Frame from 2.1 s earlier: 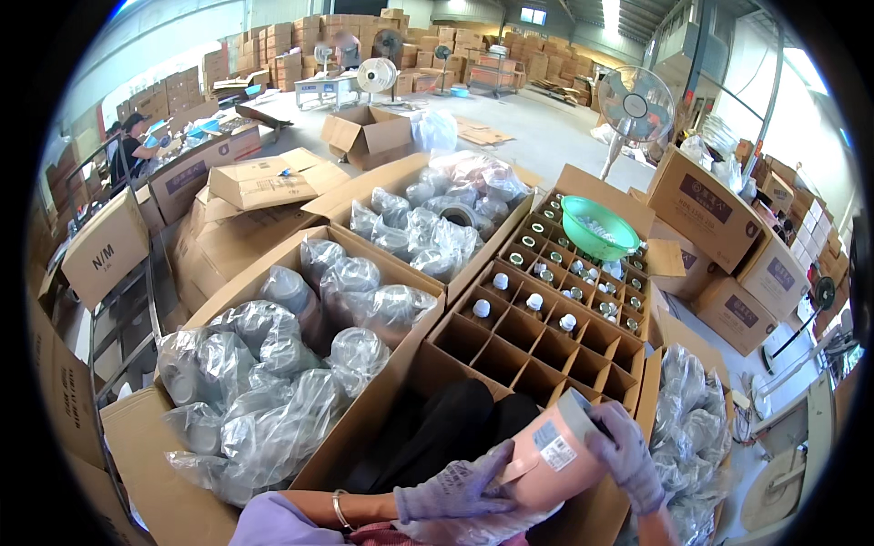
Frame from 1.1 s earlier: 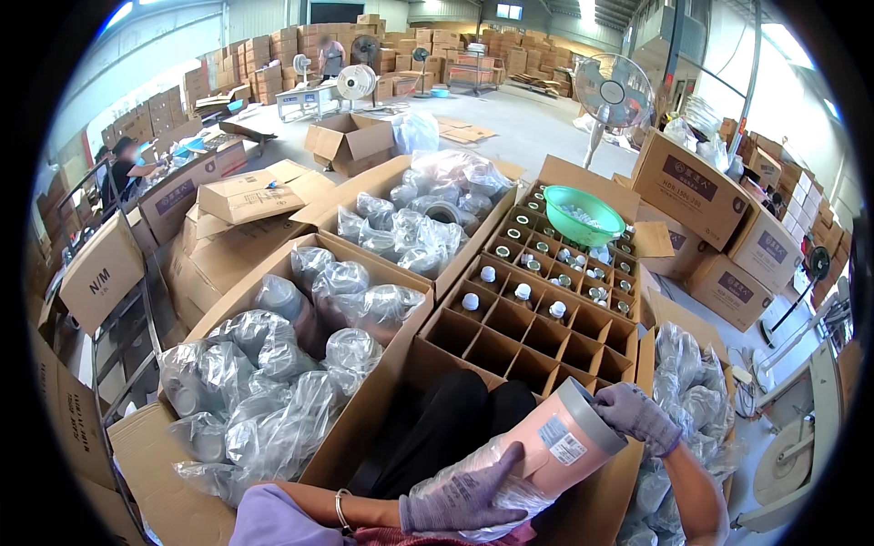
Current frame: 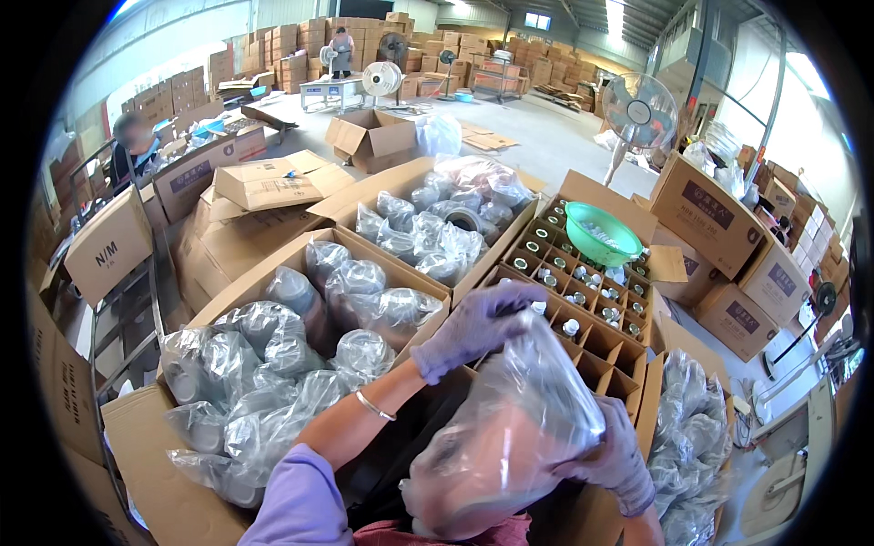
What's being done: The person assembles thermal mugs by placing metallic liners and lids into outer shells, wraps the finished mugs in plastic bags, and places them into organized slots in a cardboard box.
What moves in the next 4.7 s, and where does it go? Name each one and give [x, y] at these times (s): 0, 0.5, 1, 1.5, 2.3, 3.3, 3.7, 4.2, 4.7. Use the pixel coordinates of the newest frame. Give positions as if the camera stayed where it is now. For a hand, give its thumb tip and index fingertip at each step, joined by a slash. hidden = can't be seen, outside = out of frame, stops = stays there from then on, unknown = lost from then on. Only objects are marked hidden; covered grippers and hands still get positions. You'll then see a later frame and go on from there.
pink thermal flask with grey base: [498, 457] [479, 440] [312, 279] [318, 309] [337, 313] stops
pink thermal flask shell: [296, 300] [296, 300] hidden hidden [298, 304] [308, 255] [410, 320] [504, 429] [501, 440]
round grey base lid: [288, 285] [288, 285] hidden hidden [294, 296] [310, 224] [465, 212] [548, 374] [530, 382]
clear plastic bag: [505, 423] [472, 434] [313, 281] [315, 305] [337, 310] stops
clear plastic bag: hidden hidden hidden hidden [298, 303] [301, 249] [399, 334] [506, 418] [472, 484]
left hand: [532, 333]/[542, 304] [427, 447]/[448, 416] [266, 336]/[273, 329] [330, 359]/[328, 358] [307, 327]/[307, 333] [306, 284]/[302, 284] [384, 360]/[387, 343] [472, 326]/[482, 318] [456, 383]/[474, 386]
right hand: [553, 476]/[591, 406] [608, 423]/[597, 440] [473, 298]/[461, 288] [428, 347]/[422, 335] [346, 355]/[353, 326] [343, 363]/[338, 333] [529, 278]/[505, 271] [561, 433]/[580, 364] [497, 498]/[531, 456]

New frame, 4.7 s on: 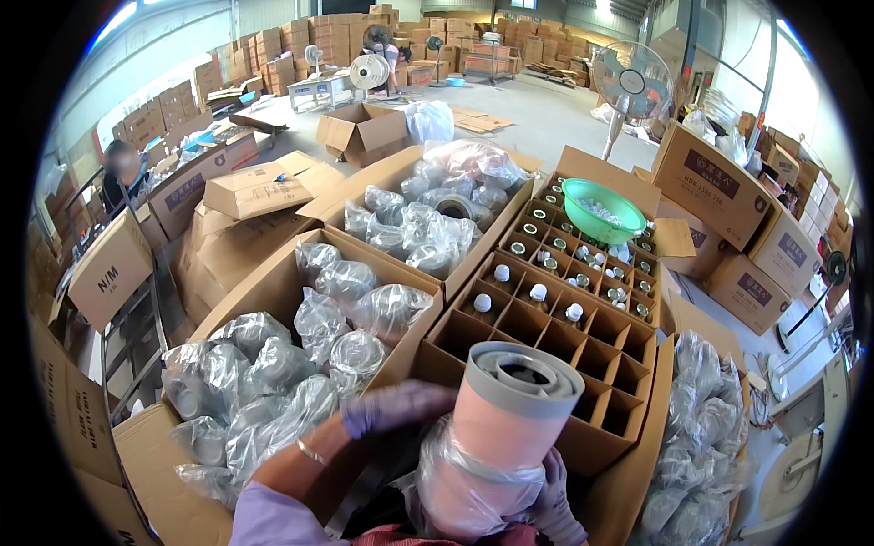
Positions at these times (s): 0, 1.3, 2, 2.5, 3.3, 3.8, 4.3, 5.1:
pink thermal flask shell: [498, 437] [510, 436] [524, 439] [512, 421] stops
round grey base lid: [523, 377] [546, 372] [563, 375] [538, 362] [531, 308] [545, 310] [520, 350] [552, 319]
left hand: [441, 385]/[463, 385] [503, 354]/[519, 328] [550, 400]/[560, 358] [510, 323]/[535, 318] [539, 303]/[528, 293] [551, 327]/[528, 297] [546, 323]/[532, 324] [568, 333]/[556, 305]
right hand: [497, 498]/[529, 454] [609, 389]/[588, 351] [627, 374]/[567, 372] [572, 383]/[561, 360] [527, 340]/[535, 304] [528, 328]/[554, 308] [533, 365]/[526, 342] [544, 309]/[538, 304]

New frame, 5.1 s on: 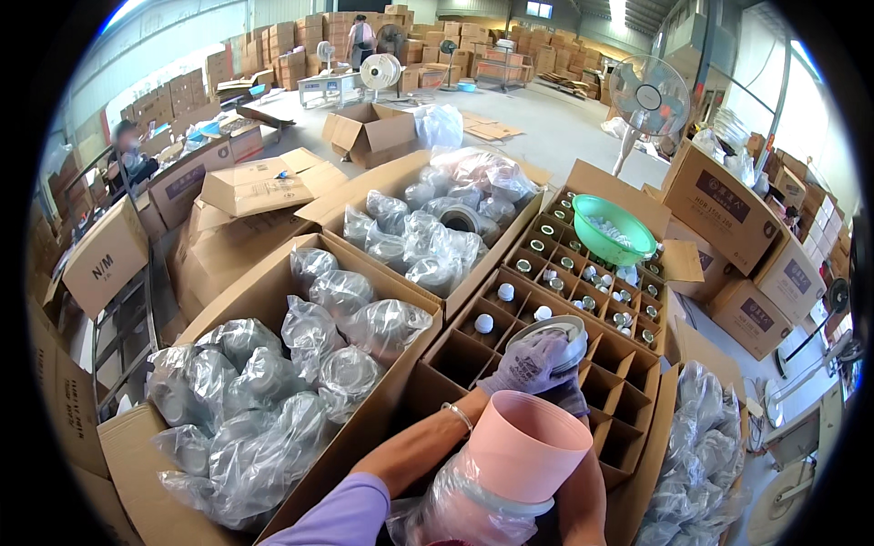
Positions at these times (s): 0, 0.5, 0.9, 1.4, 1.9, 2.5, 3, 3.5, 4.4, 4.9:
pink thermal flask shell: [512, 464] [512, 464] [512, 464] [512, 464] [512, 464] [512, 464] [512, 464] [491, 475] stops
round grey base lid: [549, 347] [437, 311] [419, 320] [440, 309] [439, 352] [449, 325] [535, 378] [529, 416] [533, 424] [529, 416]
shiny silver flask liner: [483, 326] [483, 326] [498, 320] [521, 309] [538, 372] [515, 412] hidden hidden hidden hidden
clear plastic bag: [464, 511] [464, 511] [464, 511] [464, 511] [464, 511] [464, 511] [464, 511] [475, 514] stops
left hand: [566, 364]/[556, 335] [423, 325]/[439, 317] [436, 330]/[461, 322] [472, 309]/[511, 304] [480, 385]/[489, 354] [428, 336]/[435, 326] [523, 368]/[529, 354] [507, 393]/[520, 399] [505, 378]/[518, 393] [511, 384]/[525, 387]
right hand: [541, 335]/[535, 329] [517, 341]/[519, 332] [465, 337]/[465, 327] [525, 363]/[500, 350] [560, 399]/[588, 330] [513, 414]/[520, 409] [595, 378]/[580, 373] [577, 429]/[548, 402] [581, 434]/[549, 424] [575, 409]/[551, 416]

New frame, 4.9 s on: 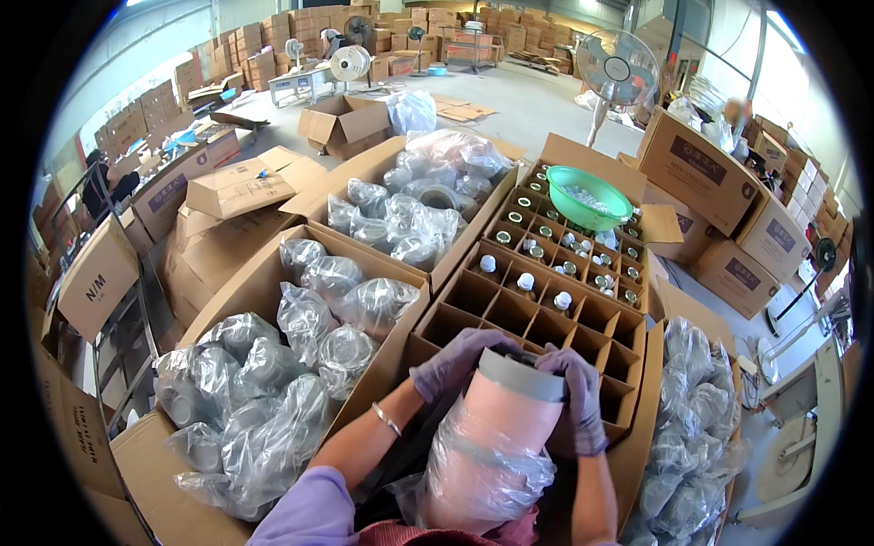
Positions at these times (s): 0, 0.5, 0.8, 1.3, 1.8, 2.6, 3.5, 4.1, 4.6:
pink thermal flask shell: [497, 437] [498, 445] [490, 441] [518, 460] [500, 469] [496, 481] [490, 497] [481, 438] [495, 441]
round grey base lid: [523, 373] [529, 382] [519, 376] [566, 403] [556, 420] [546, 438] [547, 477] [517, 366] [573, 369]
clear plastic bag: [483, 475] [484, 480] [480, 478] [463, 508] [444, 507] [433, 521] [424, 517] [460, 475] [496, 429]
left hand: [503, 343]/[518, 346] [498, 344]/[507, 350] [514, 353]/[535, 348] [486, 500]/[493, 439] [466, 474]/[482, 435] [473, 513]/[473, 437] [455, 493]/[485, 451] [431, 413]/[446, 401] [431, 387]/[440, 348]
right hand: [566, 362]/[545, 372] [556, 386]/[540, 379] [521, 410]/[539, 386] [561, 410]/[572, 395] [560, 475]/[566, 412] [544, 489]/[553, 442] [552, 497]/[550, 464] [592, 389]/[546, 366] [575, 402]/[587, 380]

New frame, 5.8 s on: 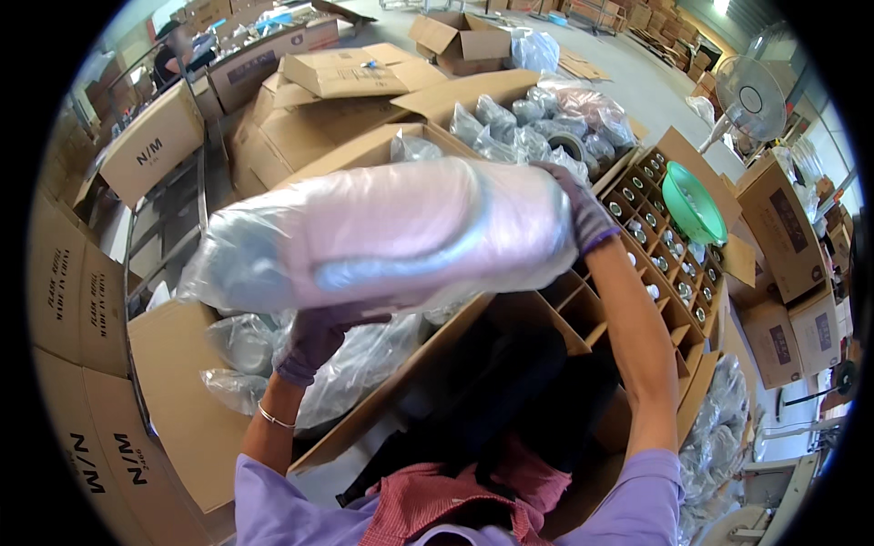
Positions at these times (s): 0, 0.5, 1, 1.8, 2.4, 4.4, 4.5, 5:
pink thermal flask shell: [396, 235] [353, 180] [378, 187] [399, 180] [399, 180] hidden hidden hidden
pink thermal flask with grey base: [414, 149] [414, 149] [414, 149] [415, 151] [608, 329] [594, 402] [586, 398] [597, 399]
clear plastic bag: [382, 238] [351, 173] [379, 183] [400, 177] [400, 177] hidden hidden hidden
clear plastic bag: hidden [425, 149] [425, 149] [415, 145] [598, 334] [581, 426] [573, 423] [566, 450]
left hand: [340, 304]/[345, 304] [367, 214]/[365, 211] [382, 227]/[383, 225] [428, 186]/[420, 190] [530, 329]/[544, 313] [647, 265]/[654, 308] [643, 273]/[646, 319] [631, 282]/[640, 323]
right hand: [539, 169]/[522, 181] [458, 258]/[461, 241] [397, 296]/[396, 271] [471, 262]/[475, 225] [714, 291]/[685, 264] unknown

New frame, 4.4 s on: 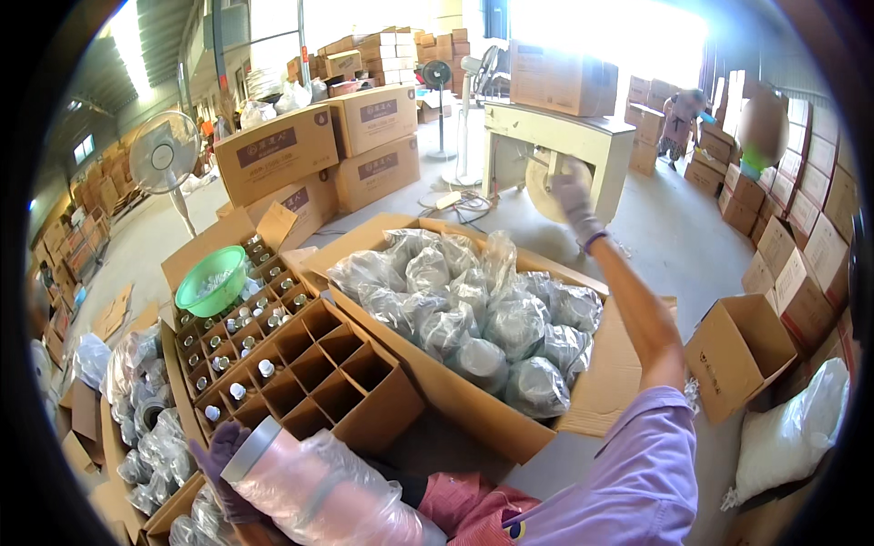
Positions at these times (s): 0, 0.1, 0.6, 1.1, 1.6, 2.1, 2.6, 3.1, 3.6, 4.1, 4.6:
pink thermal flask with grey base: [321, 489] [319, 495] [308, 497] [309, 495] outside outside [298, 520] [316, 483] [316, 486] [307, 473] [303, 479]
clear plastic bag: [348, 497] [346, 502] [363, 519] [365, 522] [329, 530] [362, 540] [345, 531] [343, 514] [345, 504] [338, 501] [334, 501]
left hand: [198, 436]/[234, 428] [206, 436]/[245, 435] [216, 447]/[250, 439] [219, 450]/[241, 456] [201, 531]/outside outside [226, 506]/[248, 513] [234, 448]/[266, 448] [245, 465]/[257, 461] [238, 482]/[228, 451] [243, 483]/[233, 456]
right hand: [564, 181]/[582, 162] [454, 265]/[457, 230] [330, 530]/[263, 483] [379, 540]/[329, 526] outside/[362, 542] outside/[311, 535] [315, 458]/[299, 448] [287, 433]/[282, 434] [281, 434]/[281, 440] [288, 429]/[268, 415] [283, 416]/[289, 435]

